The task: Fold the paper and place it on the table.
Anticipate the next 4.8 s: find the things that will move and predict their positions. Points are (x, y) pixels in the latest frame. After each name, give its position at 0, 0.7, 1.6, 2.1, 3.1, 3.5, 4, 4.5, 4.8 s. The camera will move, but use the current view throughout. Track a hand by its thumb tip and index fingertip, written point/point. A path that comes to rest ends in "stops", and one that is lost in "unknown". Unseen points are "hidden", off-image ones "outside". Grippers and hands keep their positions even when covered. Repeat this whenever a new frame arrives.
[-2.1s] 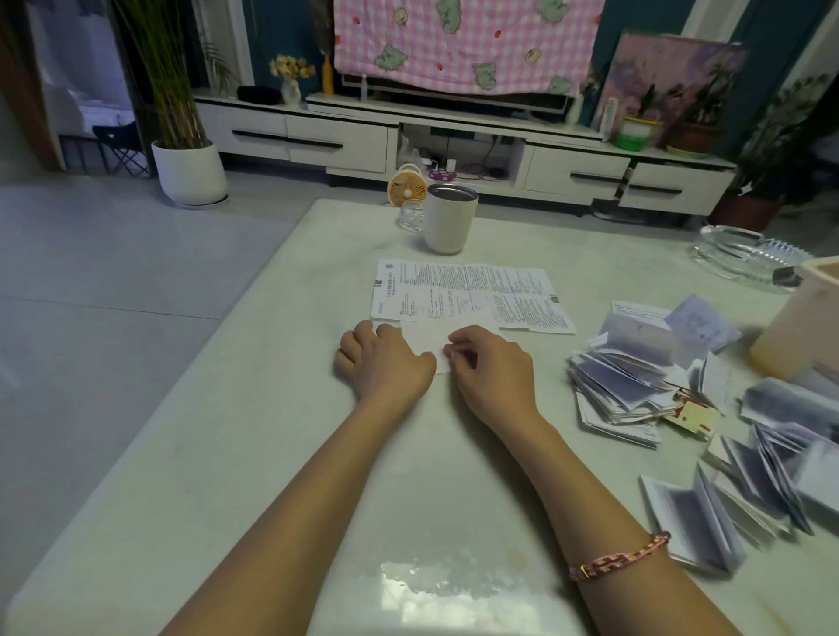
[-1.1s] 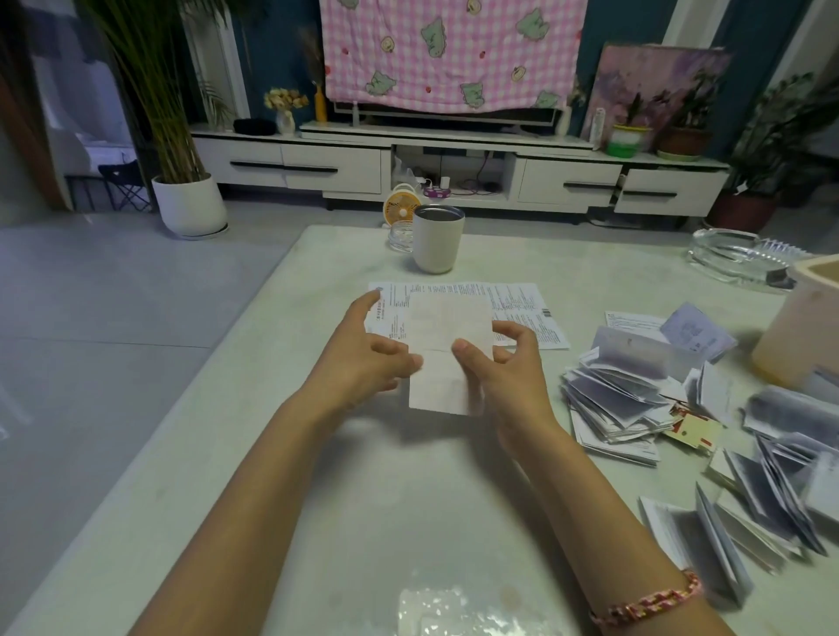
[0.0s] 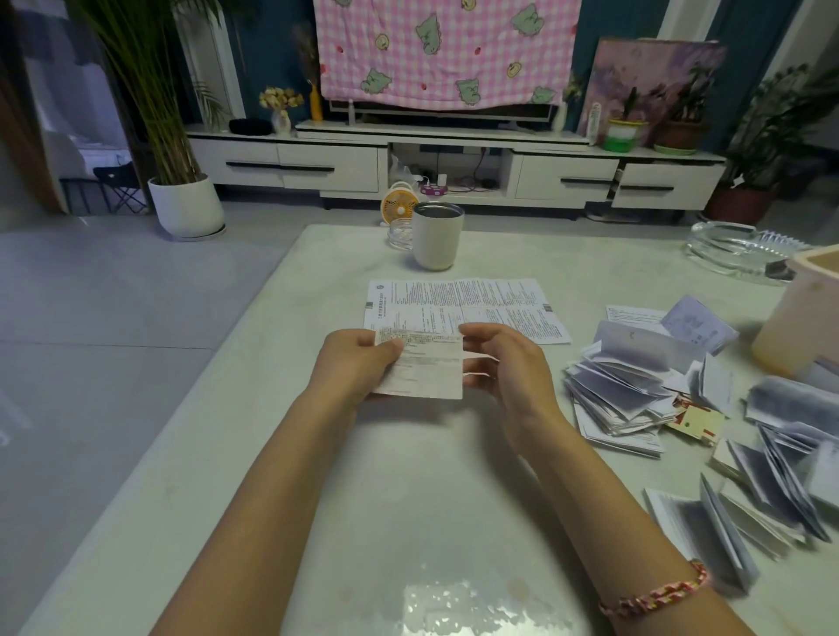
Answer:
small printed leaflet: (421, 363) (439, 392) (425, 382) (345, 393) stops
large printed sheet: (465, 307) (465, 307) (465, 307) (465, 307) (418, 323) (423, 268) (416, 313) (419, 362) (421, 418)
left hand: (402, 341)/(408, 350) (420, 325)/(434, 366) (387, 371)/(397, 382) (331, 326)/(320, 309) (429, 343)/(429, 360) (441, 264)/(451, 271) (400, 299)/(412, 304) (355, 337)/(380, 345) (374, 372)/(404, 384)
right hand: (481, 349)/(456, 331) (451, 379)/(448, 367) (448, 352)/(448, 358) (393, 359)/(396, 351) (455, 344)/(487, 316) (476, 312)/(487, 264) (458, 312)/(449, 304) (503, 329)/(482, 316) (439, 390)/(428, 381)

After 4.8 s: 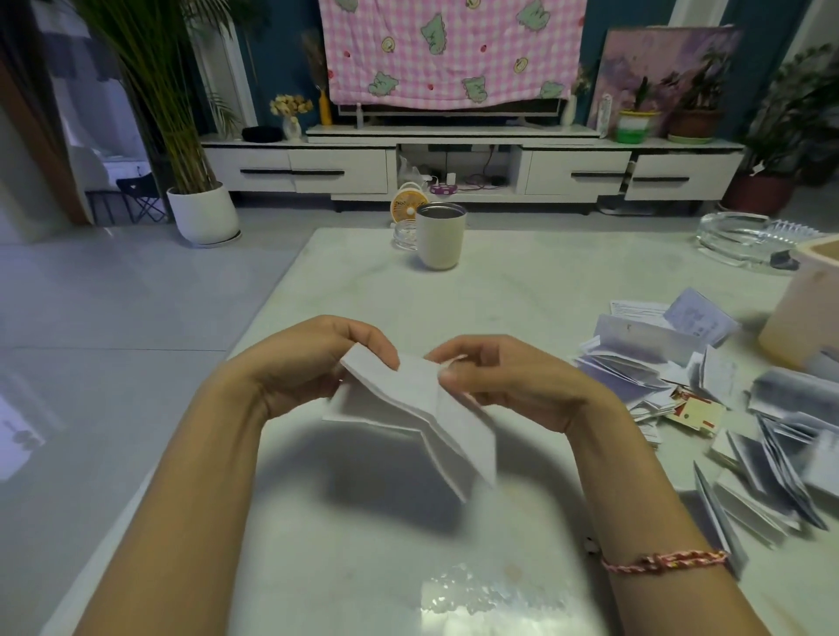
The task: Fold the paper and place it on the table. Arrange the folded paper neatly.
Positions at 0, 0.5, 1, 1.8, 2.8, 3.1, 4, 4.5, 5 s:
large printed sheet: (417, 409) (445, 365) stops
folded paper with blue stamp: (701, 316) (701, 316) (701, 316) (701, 316) (701, 316) (701, 316) (726, 283) (542, 354) (501, 400)
folded white paper slip: hidden hidden hidden hidden hidden hidden (669, 335) (669, 335) (641, 324)
left hand: (374, 367)/(399, 377) (441, 302)/(441, 338) (438, 354)/(451, 365) (363, 378)/(368, 385) (620, 411)/(624, 400) (623, 410)/(629, 396) (586, 347)/(602, 326) (548, 340)/(577, 341) (502, 375)/(521, 371)
right hand: (434, 383)/(425, 375) (449, 323)/(442, 328) (445, 341)/(443, 334) (465, 353)/(477, 325) outside outside (768, 273)/(759, 287) (561, 423)/(542, 409) (663, 320)/(668, 340)

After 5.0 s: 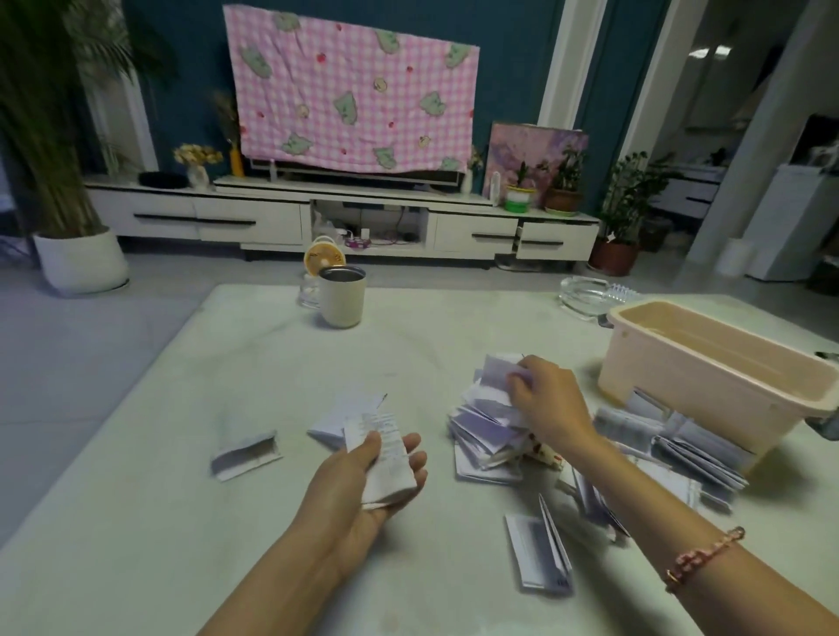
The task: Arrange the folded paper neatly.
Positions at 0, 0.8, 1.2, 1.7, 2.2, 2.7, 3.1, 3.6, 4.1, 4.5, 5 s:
small printed leaflet: (245, 456) hidden hidden hidden (235, 456) (265, 394) (265, 436) (327, 428) (366, 446) (361, 447) (342, 446)
large printed sheet: (338, 420) (338, 420) (340, 414) (279, 446) (177, 507) (197, 476) (262, 472) (339, 467) (411, 463) (411, 455) hidden
folded white paper slip: (501, 378) (252, 468) (229, 471) (223, 454) (98, 511) (127, 481) hidden hidden hidden hidden hidden
folded pale purple receipt: hidden (487, 395) (487, 395) (487, 395) (487, 395) (487, 395) (487, 395) (487, 395) (491, 390) (444, 367) (374, 428)
stack of folded papers: hidden (249, 467) (229, 471) (229, 450) (124, 512) (146, 483) (259, 445) (331, 435) (379, 455) (376, 454) (357, 455)
left hand: (383, 432)/(402, 427) (249, 442)/(269, 430) (231, 447)/(241, 444) (221, 431)/(236, 421) (101, 485)/(90, 470) (127, 461)/(136, 451) (245, 431)/(272, 428) (332, 429)/(343, 420) (366, 435)/(379, 429) (359, 435)/(374, 428) (350, 430)/(369, 420)
right hand: (518, 373)/(521, 390) (331, 428)/(325, 444) (343, 428)/(366, 421) (270, 444)/(287, 445) (266, 453)/(242, 406) (290, 415)/(265, 410) (288, 430)/(294, 446) (352, 448)/(346, 449) (496, 401)/(516, 410) (463, 382)/(463, 386) (391, 440)/(376, 438)

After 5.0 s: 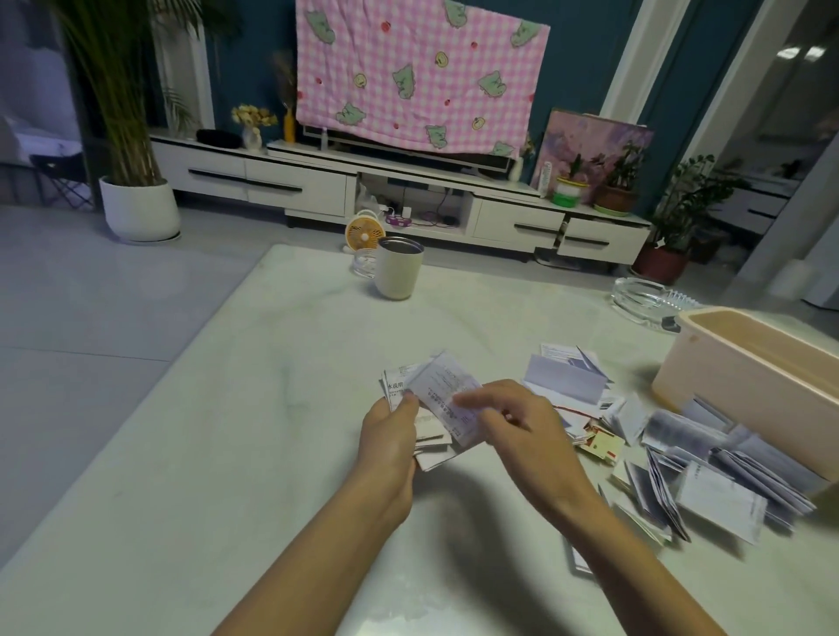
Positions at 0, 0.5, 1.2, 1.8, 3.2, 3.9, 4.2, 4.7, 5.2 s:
small printed leaflet: (409, 409) (419, 405) (434, 401) (442, 415) (451, 425) (444, 421) hidden hidden hidden
folded pale purple receipt: (447, 395) (475, 385) hidden hidden hidden hidden hidden hidden hidden
folded white paper: (534, 415) (534, 415) (534, 415) (534, 415) (534, 415) (522, 382) (458, 415) (451, 413) (464, 420)
stack of folded papers: (419, 420) (429, 414) (438, 407) (447, 417) (453, 427) (450, 421) (449, 424) (447, 418) (463, 422)
left hand: (414, 395)/(433, 388) (409, 397)/(436, 395) (416, 392)/(450, 392) (414, 389)/(452, 393) (455, 414)/(457, 400) (436, 406)/(449, 401) (428, 395)/(456, 401) (433, 410)/(434, 392) (455, 409)/(461, 394)
right hand: (463, 409)/(446, 405) (491, 383)/(484, 368) (454, 395)/(464, 351) (461, 413)/(460, 393) (556, 390)/(556, 384) (523, 373)/(542, 396) (462, 403)/(468, 425) (460, 432)/(463, 398) (589, 379)/(566, 372)

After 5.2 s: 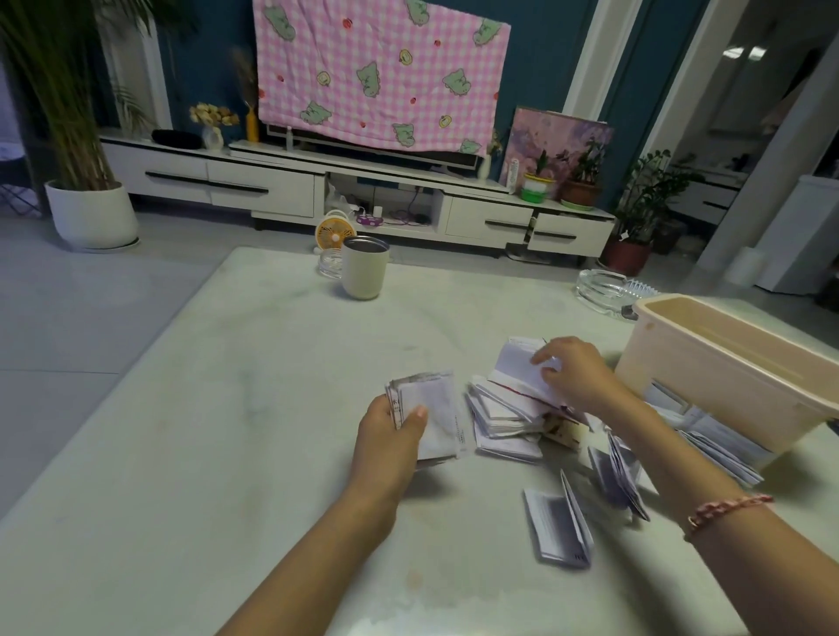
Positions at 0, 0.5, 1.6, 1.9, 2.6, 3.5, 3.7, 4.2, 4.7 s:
folded white paper: (429, 417) (424, 401) (395, 382) (405, 390) (414, 397) (413, 406) (417, 413) (416, 422) (421, 418)
folded paper with red stripe: (527, 372) (534, 339) (459, 375) (445, 385) (461, 369) (415, 364) (409, 369) hidden hidden
folded white paper: hidden (510, 444) (510, 444) (510, 444) (510, 444) hidden hidden (507, 422) (523, 413)
stack of folded papers: (427, 418) (425, 406) (395, 386) (402, 394) (414, 401) (416, 407) (418, 415) (419, 425) (424, 422)
left hand: (419, 406)/(425, 390) (417, 395)/(430, 383) (387, 370)/(398, 355) (398, 378)/(411, 362) (398, 379)/(422, 374) (396, 383)/(422, 386) (401, 388)/(426, 393) (402, 399)/(418, 397) (410, 396)/(435, 401)
right hand: (552, 369)/(531, 363) (541, 350)/(551, 316) (476, 357)/(465, 360) (463, 380)/(453, 366) (475, 356)/(471, 363) (442, 381)/(438, 396) (444, 394)/(432, 406) (511, 405)/(524, 397) (522, 403)/(538, 412)

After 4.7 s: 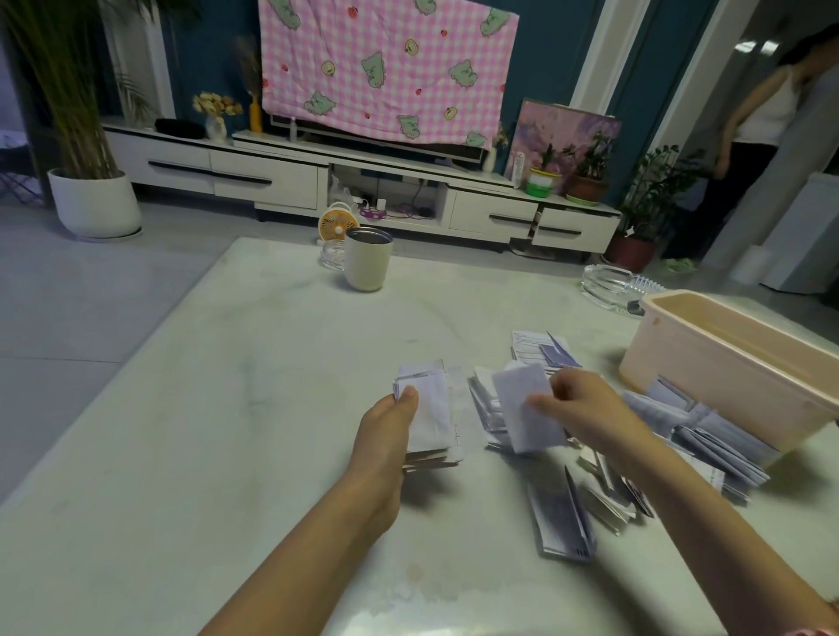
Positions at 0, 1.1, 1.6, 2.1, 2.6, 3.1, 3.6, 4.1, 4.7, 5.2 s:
folded white paper: (528, 408) (465, 414) (447, 414) hidden hidden hidden hidden hidden hidden hidden
folded white paper slip: hidden hidden hidden (507, 387) (523, 387) (497, 382) (488, 403) (494, 443) (491, 394) (482, 400)
stack of folded papers: (427, 416) (424, 412) (424, 414) (424, 426) (423, 423) (428, 406) (424, 397) (401, 387) (412, 397) (423, 406)
left hand: (414, 389)/(438, 394) (400, 385)/(431, 390) (390, 390)/(415, 392) (398, 393)/(415, 407) (398, 395)/(422, 409) (397, 383)/(421, 387) (397, 378)/(429, 375) (372, 368)/(399, 364) (378, 371)/(403, 375) (391, 377)/(420, 387)
right hand: (527, 398)/(543, 407) (469, 372)/(484, 399) (454, 384)/(450, 415) (514, 385)/(503, 351) (526, 375)/(525, 357) (505, 375)/(493, 369) (478, 379)/(481, 382) (503, 419)/(494, 416) (492, 392)/(479, 357) (474, 369)/(478, 379)

